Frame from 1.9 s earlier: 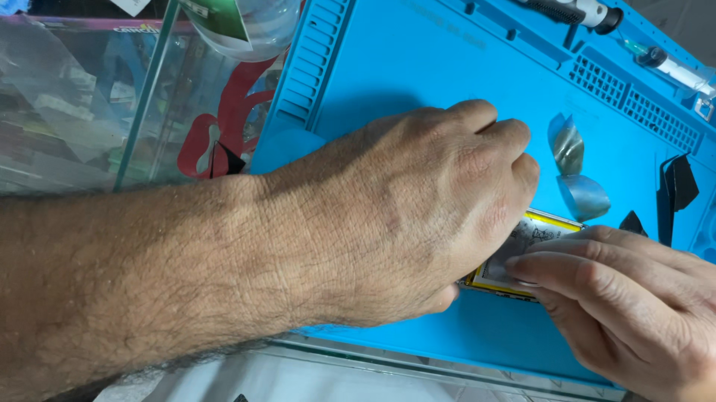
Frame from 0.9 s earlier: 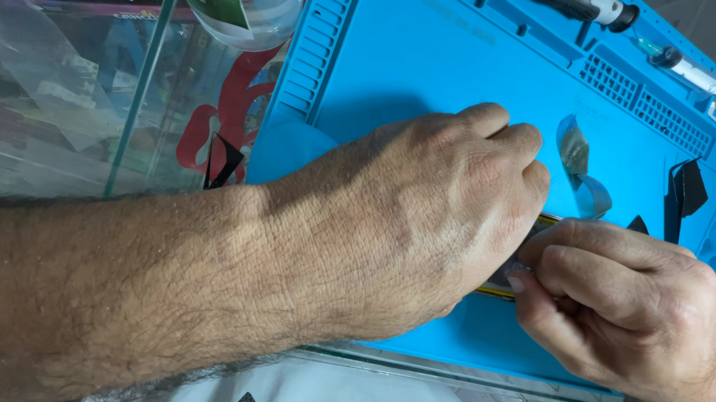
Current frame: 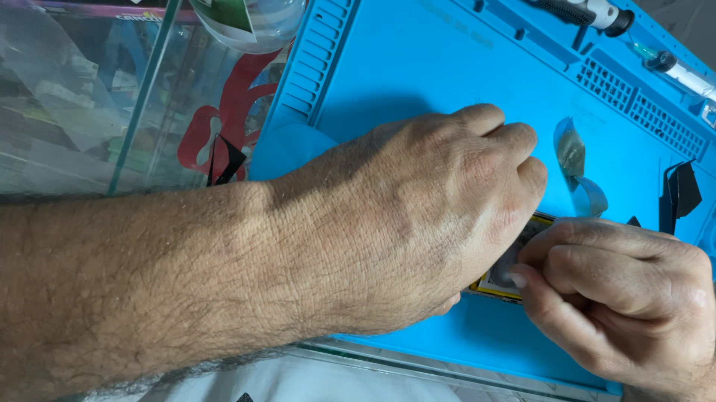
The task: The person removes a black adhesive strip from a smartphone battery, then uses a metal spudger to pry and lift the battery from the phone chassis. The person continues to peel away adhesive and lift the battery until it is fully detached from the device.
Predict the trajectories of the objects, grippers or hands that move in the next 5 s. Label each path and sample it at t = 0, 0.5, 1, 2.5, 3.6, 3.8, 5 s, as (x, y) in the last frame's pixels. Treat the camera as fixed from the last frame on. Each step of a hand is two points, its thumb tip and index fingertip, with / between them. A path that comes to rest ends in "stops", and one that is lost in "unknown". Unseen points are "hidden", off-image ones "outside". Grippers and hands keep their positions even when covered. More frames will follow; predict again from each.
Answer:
opened smartphone with yellow-edged battery: (510, 259) (510, 259) (509, 255) (513, 255) (584, 296) (693, 386) (616, 310)
thin curved metal pry shim: (588, 198) (588, 198) (588, 198) (588, 198) (588, 198) (588, 198) (662, 161)
left hand: (475, 255)/(470, 233) (471, 229)/(464, 240) (480, 281)/(468, 218) (465, 301)/(484, 203) (502, 352)/(600, 217) outside/(624, 357) (555, 333)/(557, 296)
right hand: (509, 268)/(554, 302) (511, 270)/(555, 301) (502, 280)/(531, 282) (519, 286)/(524, 295) (682, 267)/(692, 269) outside/(704, 366) (695, 163)/(695, 161)

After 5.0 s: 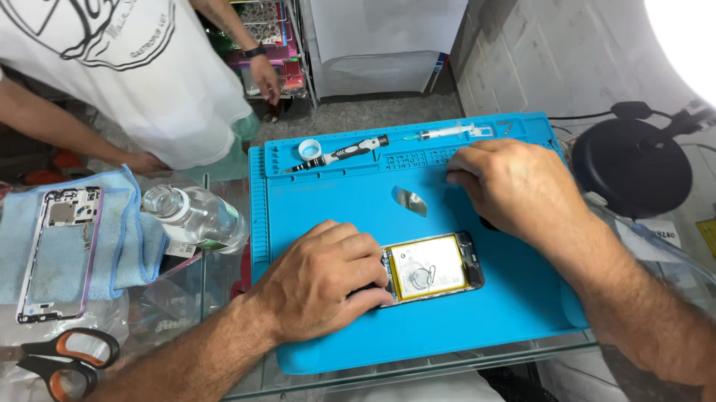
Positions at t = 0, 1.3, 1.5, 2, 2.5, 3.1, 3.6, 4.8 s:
opened smartphone with yellow-edged battery: (416, 271) (405, 276) (406, 279) (404, 277) (401, 275) (405, 279) stops
thin curved metal pry shim: (453, 179) (467, 200) stops
left hand: (396, 298)/(382, 280) (389, 302)/(381, 278) (391, 302)/(382, 281) (389, 298)/(371, 276) (385, 316)/(371, 265) (384, 322)/(369, 266) stops

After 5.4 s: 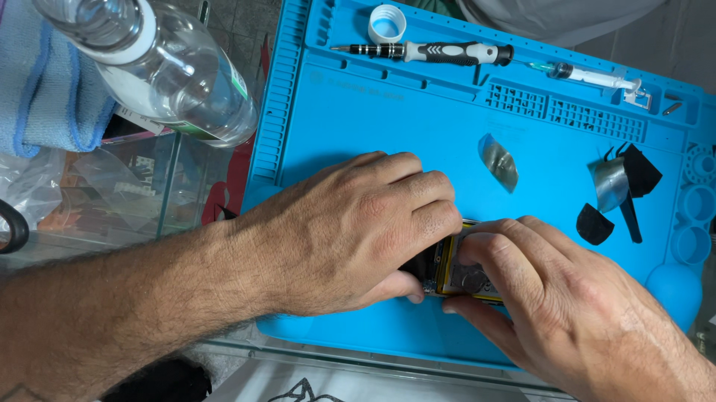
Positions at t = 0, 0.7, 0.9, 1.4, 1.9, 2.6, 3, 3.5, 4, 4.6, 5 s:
opened smartphone with yellow-edged battery: (461, 264) (464, 265) (461, 264) (477, 258) (483, 261) (482, 260) (482, 262) (495, 281) stops
thin curved metal pry shim: (609, 183) (609, 183) (609, 183) (609, 183) (609, 183) (619, 194) (563, 148) (540, 229) (555, 157) stops
leaf-shaped shiny metal shim: (498, 163) (498, 163) (498, 163) (498, 163) (498, 163) (498, 163) (498, 163) (498, 163) (498, 163) (511, 172) (504, 124)
small black adhesive piece: (594, 224) (594, 224) (594, 224) (594, 224) (594, 224) (611, 176) (565, 141) (546, 212) (482, 110) hidden hidden
left hand: (415, 305)/(435, 230) (419, 309)/(436, 231) (418, 309)/(435, 231) (418, 304)/(442, 231) (421, 300)/(448, 228) (421, 303)/(448, 230) (439, 331)/(450, 229) (500, 262)/(618, 166) (474, 134)/(484, 114) (492, 183)/(514, 183) (486, 162)/(534, 137)
right hand: (452, 311)/(466, 257) (457, 314)/(465, 254) (455, 311)/(462, 253) (576, 208)/(582, 172) (622, 182)/(626, 153) (630, 195)/(638, 177) (576, 166)/(576, 142) (556, 224)/(552, 208) (576, 166)/(594, 147) (593, 149)/(600, 143) (636, 121)/(635, 122)

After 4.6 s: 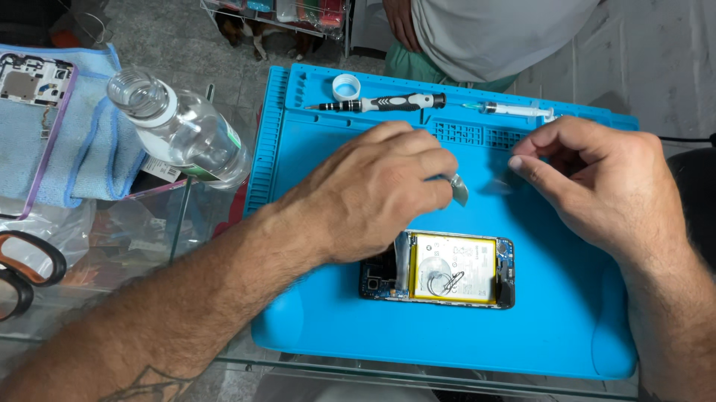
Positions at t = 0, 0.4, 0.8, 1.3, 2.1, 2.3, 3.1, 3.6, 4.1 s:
opened smartphone with yellow-edged battery: (437, 269) (437, 269) (437, 269) (428, 276) (418, 281) (420, 283) (419, 280) (421, 282) (425, 283)
leaf-shaped shiny metal shim: (459, 189) (449, 152) (454, 155) stops
left hand: (432, 194)/(449, 192) (426, 179)/(458, 156) (454, 247)/(480, 208) (397, 311)/(409, 242) (390, 317)/(418, 225) (388, 319)/(418, 227) (387, 311)/(414, 230) (393, 298)/(411, 229) (396, 302)/(411, 232)
right hand: (515, 163)/(520, 158) (539, 137)/(541, 138) (518, 184)/(525, 177) (433, 318)/(436, 259) (425, 307)/(413, 264) (433, 316)/(421, 263) (430, 303)/(419, 244) (423, 305)/(418, 246) (424, 307)/(435, 258)

